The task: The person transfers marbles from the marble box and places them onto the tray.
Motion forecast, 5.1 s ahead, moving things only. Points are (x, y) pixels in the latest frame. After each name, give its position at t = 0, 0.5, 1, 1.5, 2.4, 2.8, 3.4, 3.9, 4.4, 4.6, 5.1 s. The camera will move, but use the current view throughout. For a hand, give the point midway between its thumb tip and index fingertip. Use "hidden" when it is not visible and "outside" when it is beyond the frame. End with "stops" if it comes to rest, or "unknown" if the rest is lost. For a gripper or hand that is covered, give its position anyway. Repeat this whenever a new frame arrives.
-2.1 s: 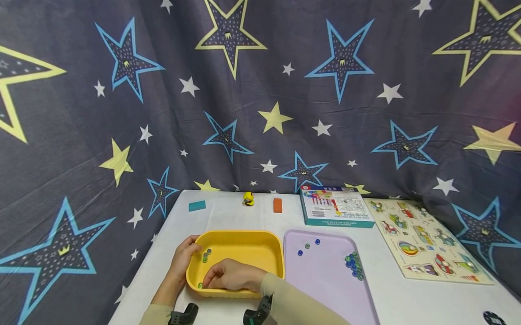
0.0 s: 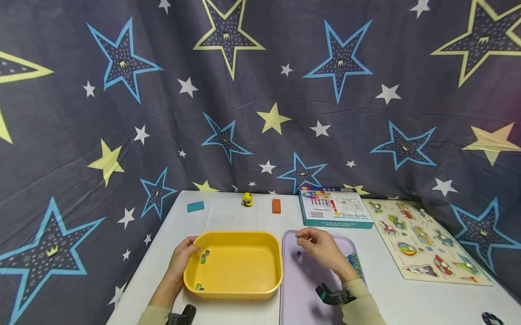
dark blue glass marble: (299, 237) (311, 249) (312, 253) (313, 253) (327, 258) (334, 261) hidden hidden hidden hidden hidden
right hand: (305, 240) (318, 251) (321, 255) (321, 254) (300, 237) (249, 261) (232, 279) (225, 282) (213, 285) (210, 288) (206, 291)

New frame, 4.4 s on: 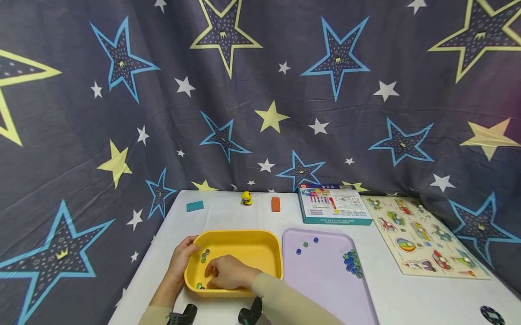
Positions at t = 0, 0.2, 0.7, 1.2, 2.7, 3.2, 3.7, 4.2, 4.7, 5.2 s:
green glass marble: (199, 285) (199, 285) (198, 286) hidden (278, 242) (312, 246) (319, 251) (320, 251) (327, 254) (338, 259)
right hand: (213, 284) (211, 287) (207, 290) (209, 285) (284, 247) (319, 248) (326, 253) (327, 253) (296, 243) (235, 259)

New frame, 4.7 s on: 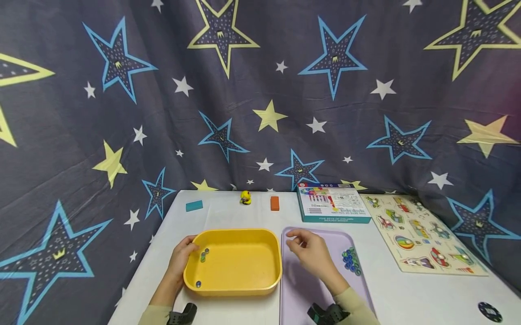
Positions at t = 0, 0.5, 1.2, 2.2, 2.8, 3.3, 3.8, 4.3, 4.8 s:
green glass marble: (326, 253) (336, 257) (336, 257) (336, 257) hidden hidden hidden hidden hidden
green glass marble: (203, 259) (203, 259) (203, 259) (200, 267) (220, 258) (238, 250) (293, 252) (310, 254) (315, 256)
right hand: (294, 241) (234, 258) (219, 269) (207, 274) (210, 269) (244, 252) (298, 253) (317, 255) (324, 254)

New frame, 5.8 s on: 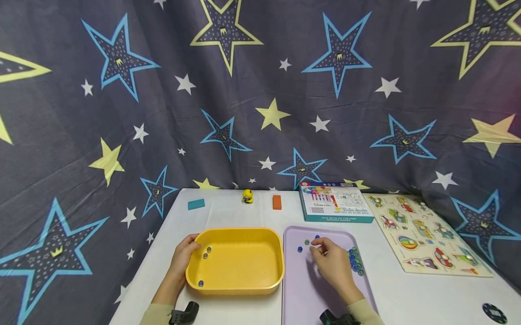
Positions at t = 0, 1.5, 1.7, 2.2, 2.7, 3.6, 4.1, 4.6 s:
blue glass marble: (200, 283) (200, 283) (200, 283) (199, 281) (198, 283) (239, 249) (291, 249) (317, 260)
right hand: (319, 247) (219, 266) (216, 265) (206, 283) (207, 288) (245, 251) (298, 251) (324, 263)

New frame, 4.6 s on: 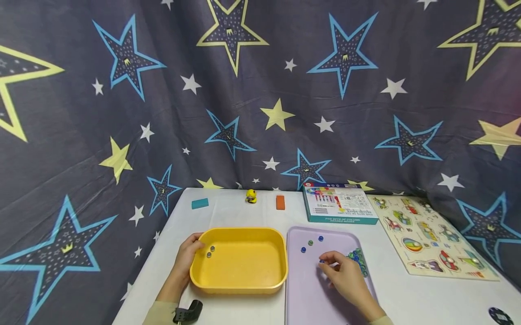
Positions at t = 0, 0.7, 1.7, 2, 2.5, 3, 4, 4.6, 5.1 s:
blue glass marble: (321, 261) (329, 264) stops
clear grayish glass marble: (212, 248) (212, 248) (212, 248) (212, 248) (212, 248) (210, 250) (236, 255) (294, 250) (324, 255)
right hand: (328, 264) (338, 266) (285, 249) (247, 254) (222, 254) (214, 260) (242, 259) (301, 254) (332, 258)

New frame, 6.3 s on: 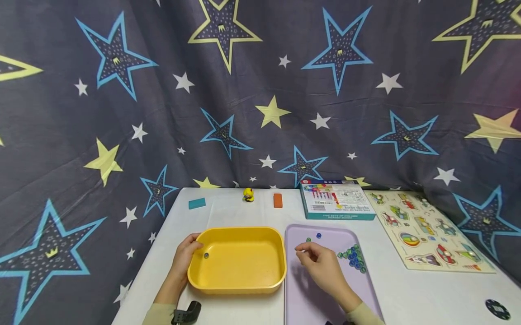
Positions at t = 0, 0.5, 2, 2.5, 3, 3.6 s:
clear blue-gray glass marble: (206, 255) (206, 255) (205, 259) (211, 256) (262, 247) (313, 256)
right hand: (305, 253) (259, 248) (212, 263) (218, 260) (268, 250) (321, 256)

